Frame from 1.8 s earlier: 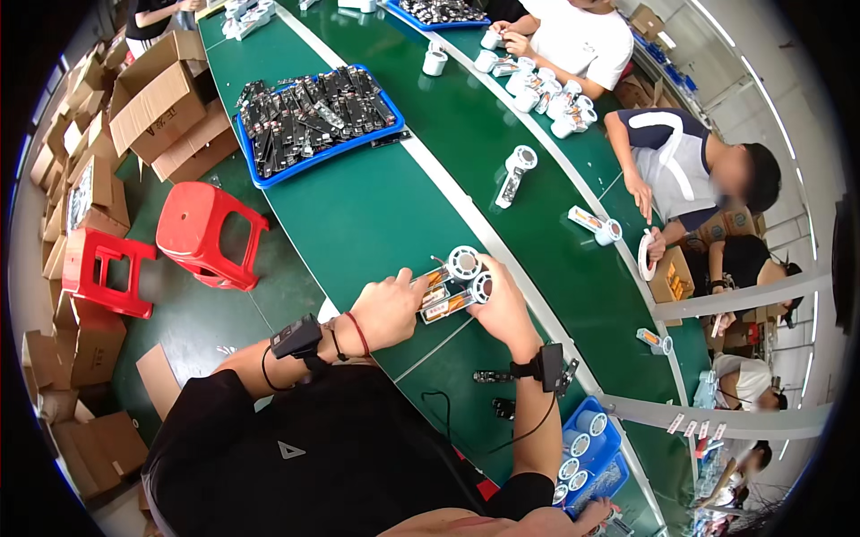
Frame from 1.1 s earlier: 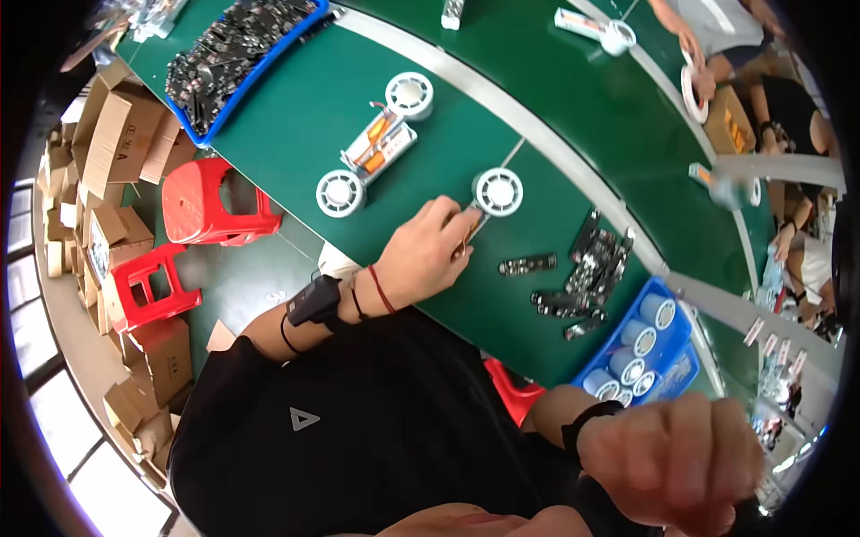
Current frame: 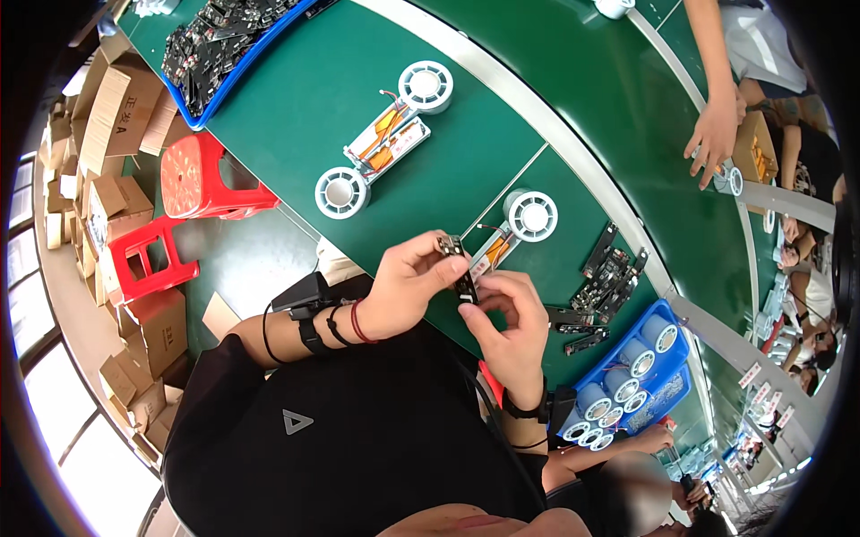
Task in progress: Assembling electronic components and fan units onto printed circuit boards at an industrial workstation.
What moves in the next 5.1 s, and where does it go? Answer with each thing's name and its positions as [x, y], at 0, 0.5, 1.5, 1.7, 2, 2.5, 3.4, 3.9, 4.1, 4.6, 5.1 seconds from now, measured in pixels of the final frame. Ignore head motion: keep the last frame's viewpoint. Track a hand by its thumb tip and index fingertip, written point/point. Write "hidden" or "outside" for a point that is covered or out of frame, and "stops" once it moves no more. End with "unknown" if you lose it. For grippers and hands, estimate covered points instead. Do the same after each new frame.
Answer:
narrow black circuit board: [458, 268] [463, 300] [459, 246] [459, 241] [466, 247] [459, 244] [471, 236] [474, 240] [473, 240] [465, 263] [466, 240]
left hand: [464, 283]/[465, 262] [457, 304]/[478, 284] [471, 254]/[481, 238] [472, 252]/[479, 243] [475, 264]/[475, 260] [466, 249]/[476, 242] [472, 250]/[490, 221] [472, 251]/[493, 225] [470, 256]/[491, 227] [461, 275]/[476, 247] [463, 251]/[478, 223]
right hand: [464, 305]/[476, 287] [485, 307]/[489, 292] [488, 250]/[492, 238] [491, 248]/[493, 236] [498, 256]/[492, 245] [493, 272]/[492, 262] [503, 246]/[506, 235] [499, 248]/[502, 226] [498, 249]/[499, 231] [496, 254]/[500, 234] [490, 243]/[491, 232]

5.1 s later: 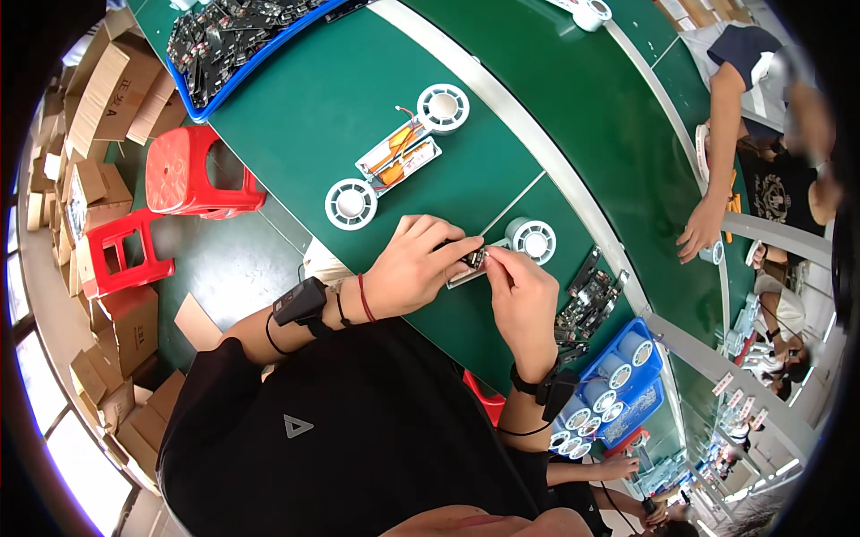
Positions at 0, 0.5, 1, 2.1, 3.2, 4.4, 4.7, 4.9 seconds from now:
white handheld fan housing with battery: [505, 252] [507, 251] [505, 254] [507, 252] [512, 255] [518, 272] stops
narrow black circuit board: [465, 256] [465, 253] [463, 247] [465, 247] [467, 255] [489, 250] stops
left hand: [460, 267]/[477, 240] [474, 266]/[487, 245] [473, 254]/[482, 253] [472, 255]/[490, 247] [479, 261]/[487, 261] [500, 258]/[504, 249] stops
right hand: [487, 260]/[488, 250] [499, 259]/[503, 253] [498, 261]/[499, 257] [496, 260]/[500, 256] [499, 265]/[500, 250] [521, 257]/[525, 245] stops

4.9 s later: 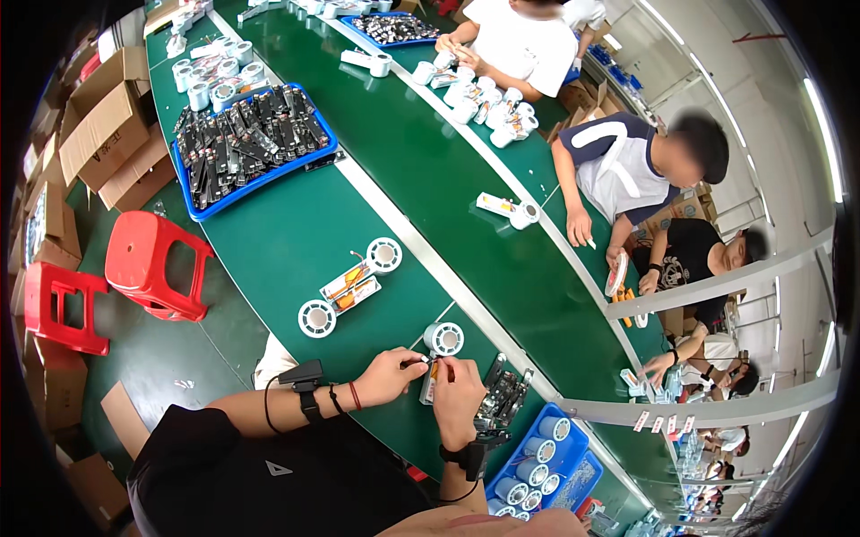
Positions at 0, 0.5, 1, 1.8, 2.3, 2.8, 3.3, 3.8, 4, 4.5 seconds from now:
white handheld fan housing with battery: [437, 358] [436, 360] [441, 356] [480, 261] [298, 145] stops
narrow black circuit board: [415, 361] [430, 379] [434, 378] [509, 288] hidden hidden hidden hidden hidden [346, 129]
blue tray full of circuit boards: [251, 146] [251, 146] [251, 146] [251, 146] [250, 154] [247, 155] [250, 152] [241, 139] [232, 144] [232, 158]
left hand: [426, 367]/[424, 366] [431, 369]/[432, 368] [439, 372]/[425, 371] [197, 182]/[183, 179] [204, 174]/[195, 171] [192, 175]/[182, 175] [189, 167]/[190, 169] [180, 144]/[191, 149] [168, 150]/[178, 150] [151, 173]/[163, 169]
right hand: [442, 363]/[442, 357] [446, 368]/[448, 361] [445, 363]/[445, 358] [506, 283]/[523, 285] [340, 138]/[345, 138] [336, 136]/[341, 132] [337, 128]/[342, 126] [338, 108]/[337, 106] [351, 117]/[353, 117] [428, 69]/[429, 72]

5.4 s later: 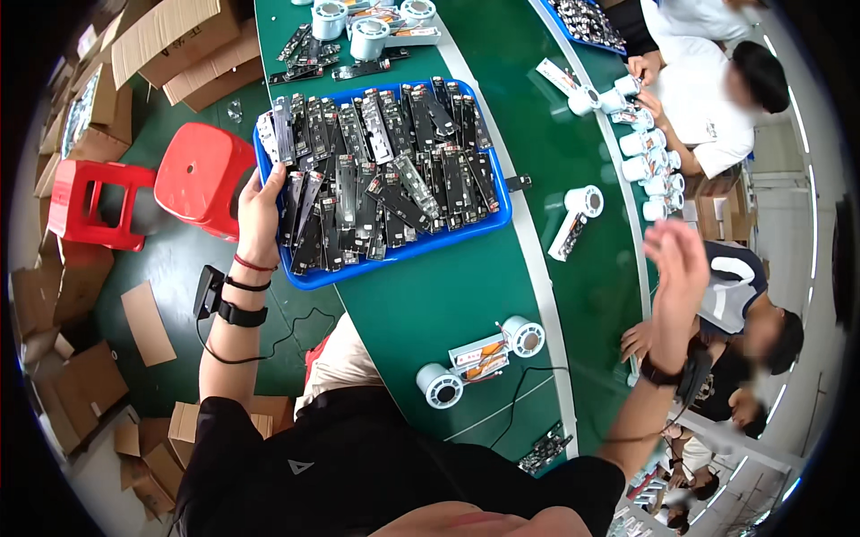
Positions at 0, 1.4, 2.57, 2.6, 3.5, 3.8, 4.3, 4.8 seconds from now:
white handheld fan housing with battery: [464, 376] [464, 376] [454, 421] [454, 421] [472, 416] stops
narrow black circuit board: [512, 184] [608, 325] [479, 448] [478, 445] [429, 402] [432, 408] stops
blue tray full of circuit boards: [380, 177] [371, 138] [349, 212] stops
left hand: [278, 164]/[288, 159] [259, 168]/[256, 157] [481, 426]/[489, 432] [481, 424]/[490, 429] [432, 411]/[445, 395] [434, 422]/[448, 403] [432, 409]/[457, 408] [430, 407]/[460, 407]
right hand: [668, 236]/[665, 223] [624, 328]/[638, 315] [474, 457]/[479, 454] [472, 457]/[477, 453] [452, 417]/[454, 414] [457, 416]/[461, 415] stops

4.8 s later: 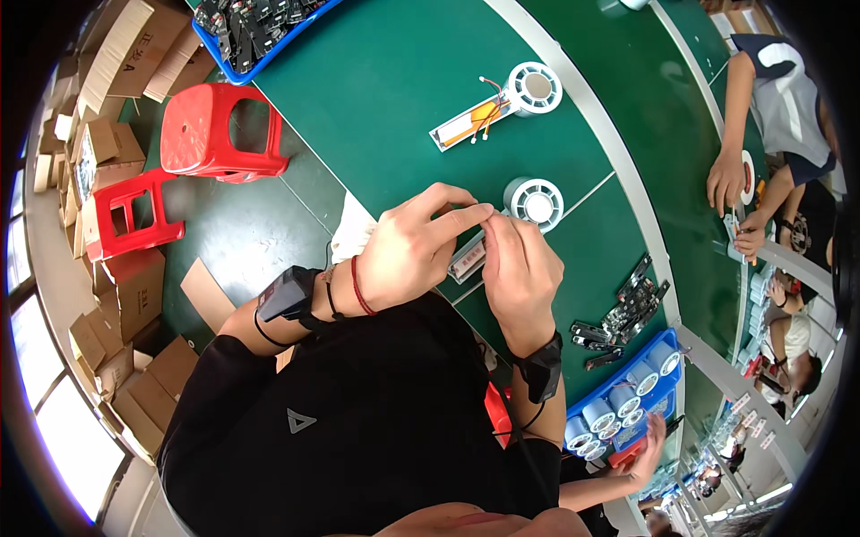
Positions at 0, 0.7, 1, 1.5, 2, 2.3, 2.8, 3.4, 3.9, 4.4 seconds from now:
left hand: [444, 222]/[483, 207] [448, 234]/[472, 211] [459, 236]/[473, 213] [454, 238]/[469, 215] [459, 235]/[474, 203] [455, 244]/[475, 218] [460, 254]/[483, 228] [473, 237]/[498, 226] [467, 245]/[488, 217] [466, 242]/[493, 218]
right hand: [490, 222]/[495, 215] [491, 251]/[503, 237] [499, 257]/[504, 247] [482, 262]/[483, 250] [489, 240]/[502, 231] [494, 238]/[500, 228] [498, 240]/[499, 234] [490, 249]/[498, 233] [507, 254]/[518, 237] [506, 245]/[509, 232]

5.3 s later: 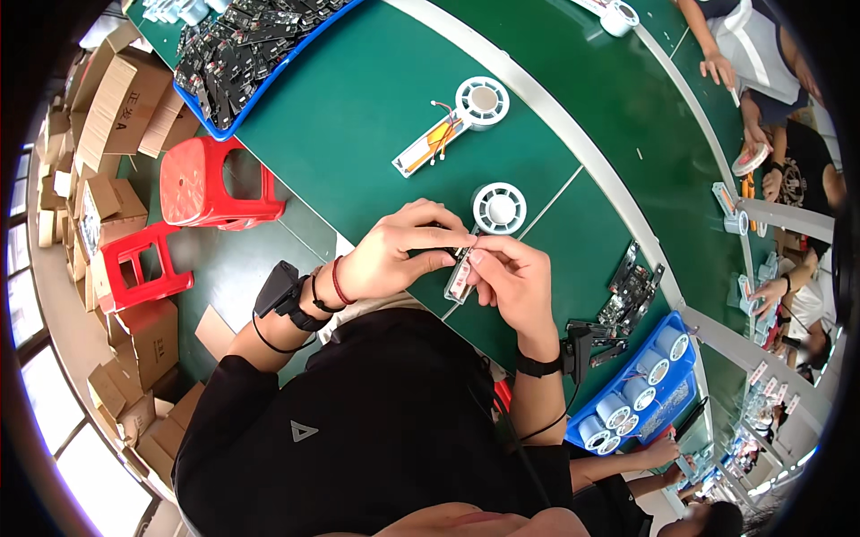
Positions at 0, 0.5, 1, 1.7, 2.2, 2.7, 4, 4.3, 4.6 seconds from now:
white handheld fan housing with battery: [484, 238] [483, 237] [484, 239] [479, 241] [477, 248] [474, 250] outside stops
narrow black circuit board: [442, 251] [447, 248] [457, 246] [447, 256] [464, 283] [458, 290] outside stops
left hand: [445, 262]/[471, 242] [446, 256]/[478, 247] [467, 263]/[482, 234] [478, 256]/[480, 234] [485, 243]/[484, 233] [491, 236]/[484, 226] outside stops
right hand: [475, 251]/[467, 247] [474, 260]/[471, 250] [485, 250]/[488, 237] [500, 249]/[497, 232] [505, 235]/[507, 227] [510, 228]/[512, 220] [643, 176]/[650, 171] [615, 168]/[619, 164] [608, 171]/[612, 169]

